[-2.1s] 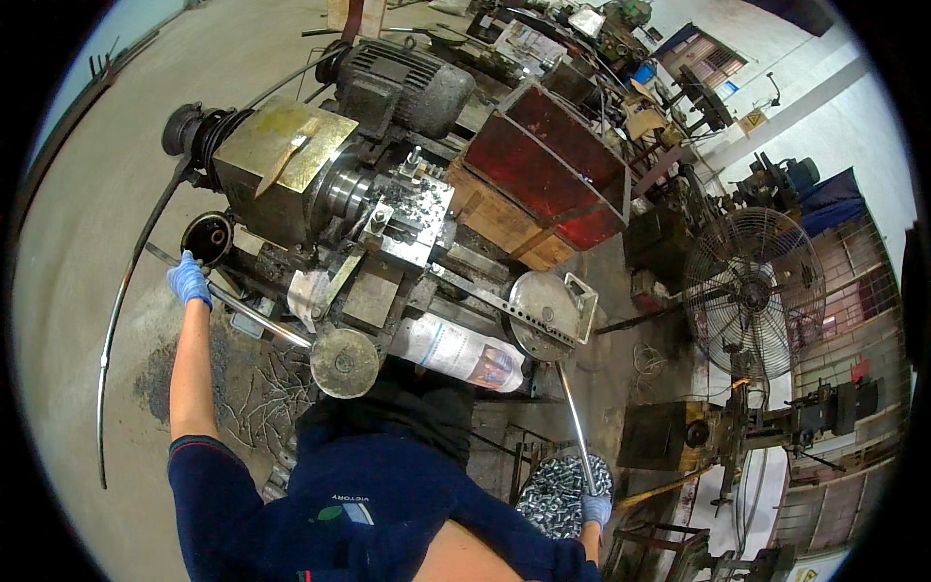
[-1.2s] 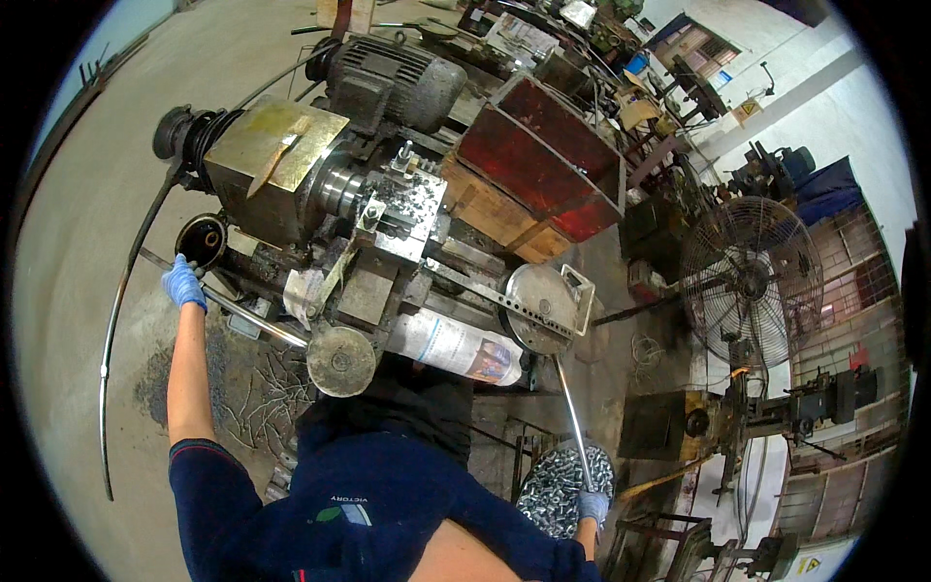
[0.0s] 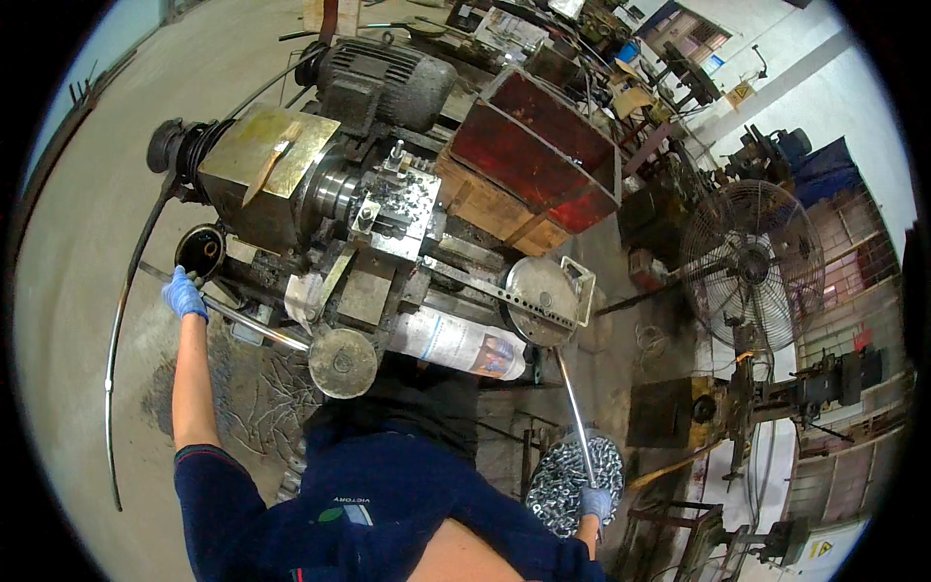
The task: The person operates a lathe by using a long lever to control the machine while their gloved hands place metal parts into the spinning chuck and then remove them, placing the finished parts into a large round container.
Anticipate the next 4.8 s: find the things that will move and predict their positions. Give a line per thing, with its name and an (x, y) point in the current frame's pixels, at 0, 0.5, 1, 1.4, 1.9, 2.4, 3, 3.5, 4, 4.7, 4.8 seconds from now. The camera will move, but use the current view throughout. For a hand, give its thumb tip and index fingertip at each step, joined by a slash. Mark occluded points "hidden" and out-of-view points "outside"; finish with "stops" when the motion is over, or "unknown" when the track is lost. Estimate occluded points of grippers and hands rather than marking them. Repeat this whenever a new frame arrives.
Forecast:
long curved clamping lever: (121, 308) (121, 308) (121, 308) (121, 308) (121, 308) (121, 308) (154, 296) (157, 261) (162, 250) hidden hidden
steel carriage feed lever: (576, 419) (576, 416) (617, 376) (621, 335) stops
small shiny metal fitting: (355, 205) (355, 205) (355, 205) (355, 205) (355, 205) (355, 205) (345, 198) (359, 194) (542, 158) hidden hidden
left hand: (178, 263)/(183, 269) (180, 262)/(184, 269) (178, 272)/(183, 276) (178, 303)/(183, 308) (261, 330)/(253, 328) (168, 286)/(167, 285) (162, 317)/(152, 329) (164, 288)/(157, 296) (164, 273)/(156, 289) stops
right hand: (586, 488)/(595, 495) (581, 475)/(592, 482) (612, 374)/(619, 376) (568, 346)/(598, 334) (553, 379)/(562, 380) (353, 219)/(377, 204) (324, 223)/(350, 206) (350, 204)/(382, 202) (512, 164)/(529, 155) (572, 436)/(588, 441) (573, 436)/(583, 443)

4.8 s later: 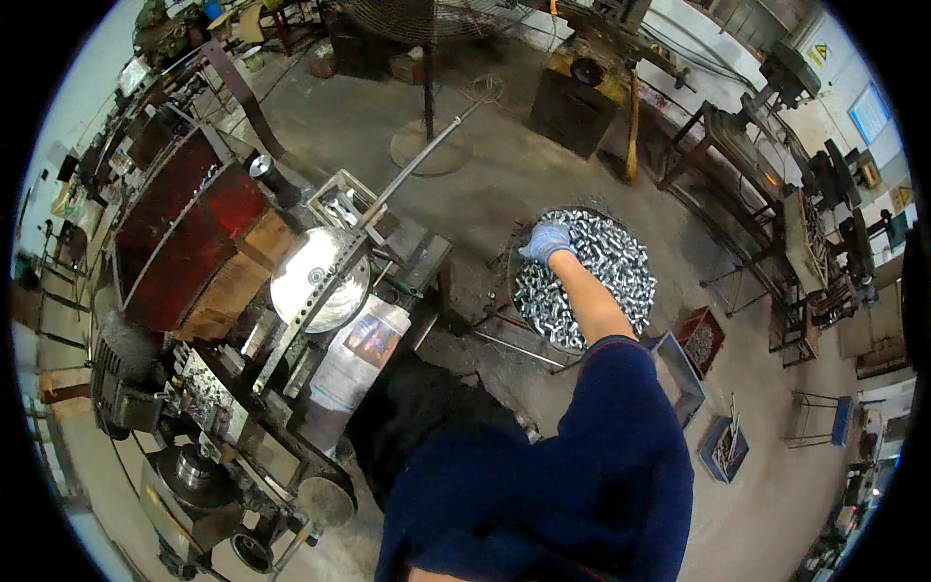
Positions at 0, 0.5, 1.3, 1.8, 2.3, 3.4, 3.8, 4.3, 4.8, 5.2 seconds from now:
steel carriage feed lever: (425, 153) (425, 153) (425, 153) (425, 153) (425, 153) (425, 153) (425, 153) (439, 143) (458, 131) (484, 140)
small shiny metal fitting: hidden hidden (304, 425) (310, 464) (246, 494) (201, 445) stops
left hand: outside (265, 579)/outside (283, 419)/(306, 427) (290, 448)/(307, 454) (247, 513)/(253, 506) outside outside (324, 512)/(322, 520) (297, 569)/(299, 570) (192, 528)/(174, 533)
right hand: (523, 249)/(539, 237) (525, 243)/(529, 235) (339, 467)/(325, 445) (329, 491)/(313, 471) (262, 507)/(251, 485) (221, 473)/(211, 442) (217, 479)/(213, 445) (313, 261)/(319, 250) (421, 182)/(420, 156) (431, 195)/(438, 173)

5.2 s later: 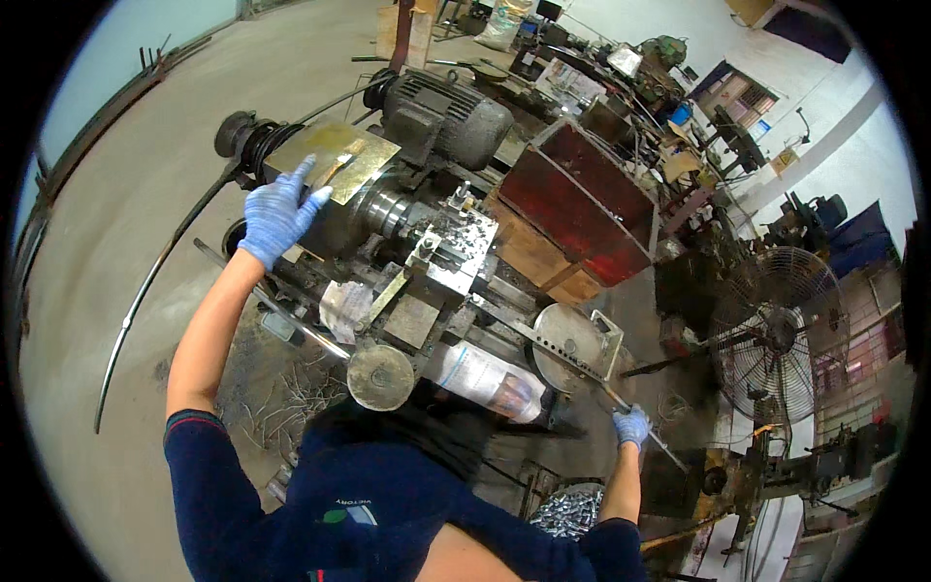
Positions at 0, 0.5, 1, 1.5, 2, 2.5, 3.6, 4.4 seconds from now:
steel carriage feed lever: (646, 429) (647, 441) (643, 442) (611, 469) (603, 472) (601, 471) (593, 483) (588, 483)
wooden-handled brush: (333, 170) (402, 236) (346, 193) (340, 177) stops
left hand: (323, 192)/(311, 160) (402, 249)/(399, 236) (346, 200)/(343, 184) (227, 258)/(220, 257) (245, 258)/(249, 269) (243, 258)/(249, 269) (241, 257)/(245, 265) (239, 259)/(244, 262)
right hand: (615, 410)/(630, 410) (618, 415)/(630, 419) (616, 417)/(627, 421) (611, 501)/(620, 509) (607, 529)/(614, 535) (599, 530)/(612, 536) (592, 537)/(600, 545) (586, 542)/(593, 549)

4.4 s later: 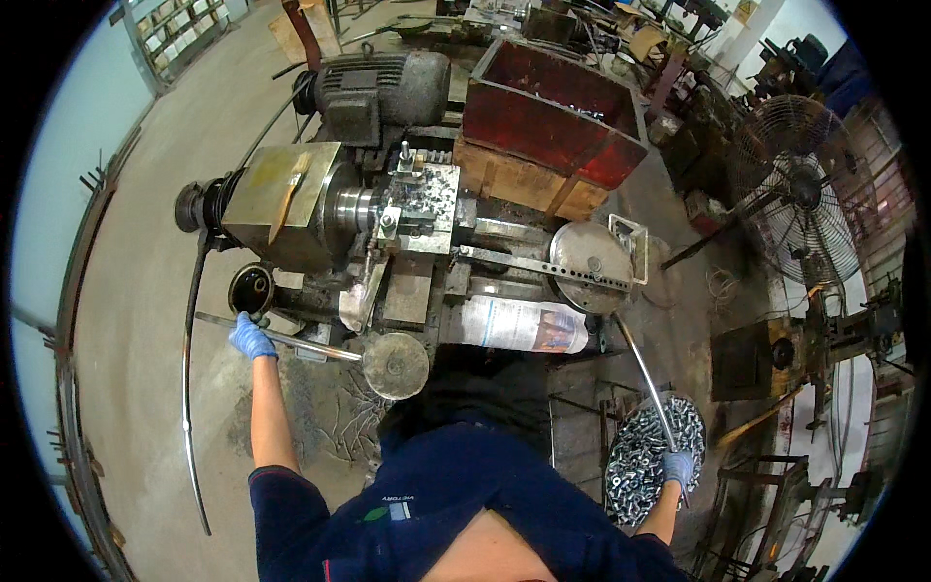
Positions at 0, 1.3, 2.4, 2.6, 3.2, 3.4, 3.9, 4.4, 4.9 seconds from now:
long curved clamping lever: (188, 346) (188, 346) (188, 346) (188, 346) (188, 346) (178, 332) (205, 334) (204, 317) (197, 330)
steel carriage feed lever: (653, 393) (649, 393) (682, 287) stops
small shiny metal fitting: (375, 211) (375, 211) (375, 211) (375, 211) (375, 211) (375, 211) (366, 208) (515, 131) hidden
left hand: (243, 311)/(249, 311) (242, 311)/(248, 312) (279, 337)/(272, 337) (312, 332)/(300, 339) (294, 347)/(289, 345) (191, 332)/(190, 329) (222, 358)/(215, 375) (221, 334)/(215, 340) (202, 345)/(202, 356)
right hand: (667, 455)/(677, 460) (660, 445)/(671, 451) (619, 340)/(642, 330) (614, 356)/(629, 354) (522, 250)/(533, 237) (370, 233)/(386, 209) (353, 235)/(372, 216) (487, 138)/(515, 142) (600, 292)/(608, 286)

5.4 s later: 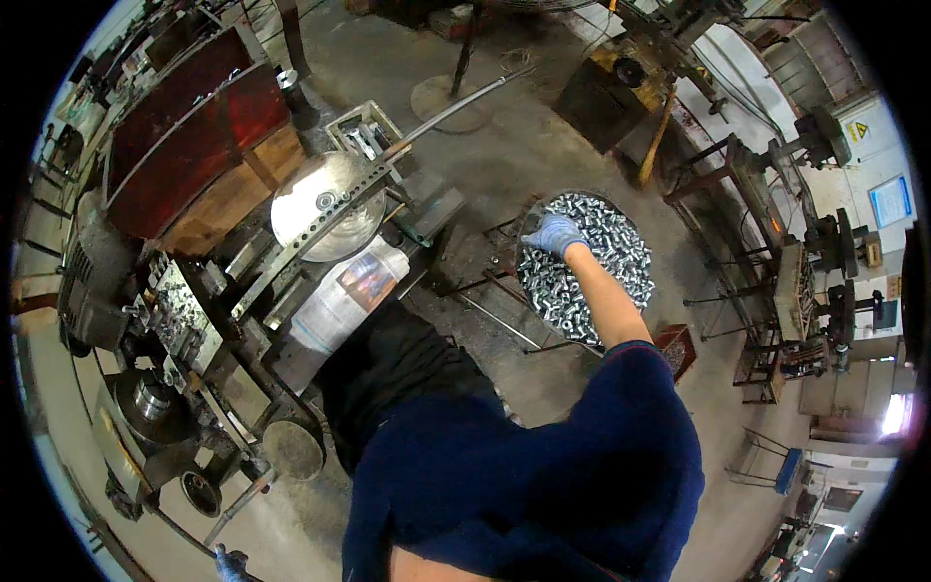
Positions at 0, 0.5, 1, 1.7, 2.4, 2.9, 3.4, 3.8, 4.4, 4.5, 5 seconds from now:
long curved clamping lever: (199, 544) (198, 549) outside outside outside outside outside outside outside outside outside
small shiny metal fitting: hidden (519, 239) (302, 333) (222, 416) (185, 460) (160, 389) (157, 392) (158, 398) (153, 405) stops
left hand: (216, 549)/(223, 545) (213, 547)/(220, 554) (232, 399)/(232, 380) (215, 389)/(242, 380) (180, 434)/(193, 421) outside outside outside outside (237, 566)/(237, 565) (259, 484)/(259, 487)
right hand: (526, 239)/(544, 230) (516, 240)/(533, 234) (345, 376)/(318, 334) (281, 429)/(256, 413) (229, 466)/(209, 444) (181, 400)/(175, 365) (179, 408)/(172, 372) (180, 414)/(174, 376) (168, 406)/(168, 372) (173, 383)/(172, 352) (398, 158)/(406, 138)

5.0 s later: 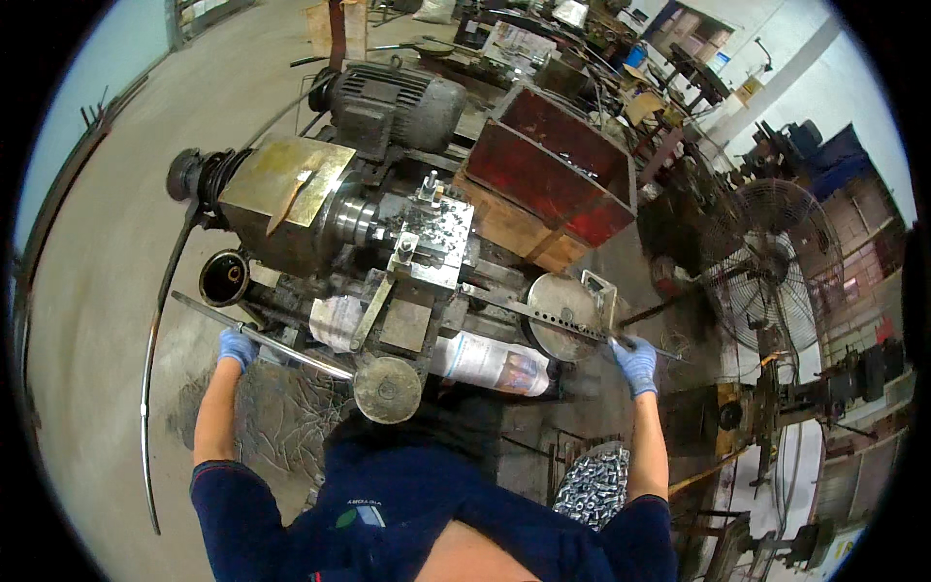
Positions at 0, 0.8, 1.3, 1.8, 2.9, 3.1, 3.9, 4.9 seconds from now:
steel carriage feed lever: (652, 349) (652, 397) (650, 399) (646, 405) (620, 426) stops
wooden-handled brush: (289, 199) (296, 205) (356, 261) (289, 190) (303, 190) stops
left hand: (253, 338)/(249, 337) (302, 229)/(294, 205) (365, 273)/(363, 258) (283, 222)/(276, 201) (222, 297)/(229, 305) stops
right hand: (612, 342)/(623, 337) (622, 378)/(634, 378) (622, 378)/(633, 382) (623, 389)/(633, 393) (633, 484)/(641, 493) (633, 486)/(641, 494) (626, 493)/(639, 498) (623, 502)/(634, 506)

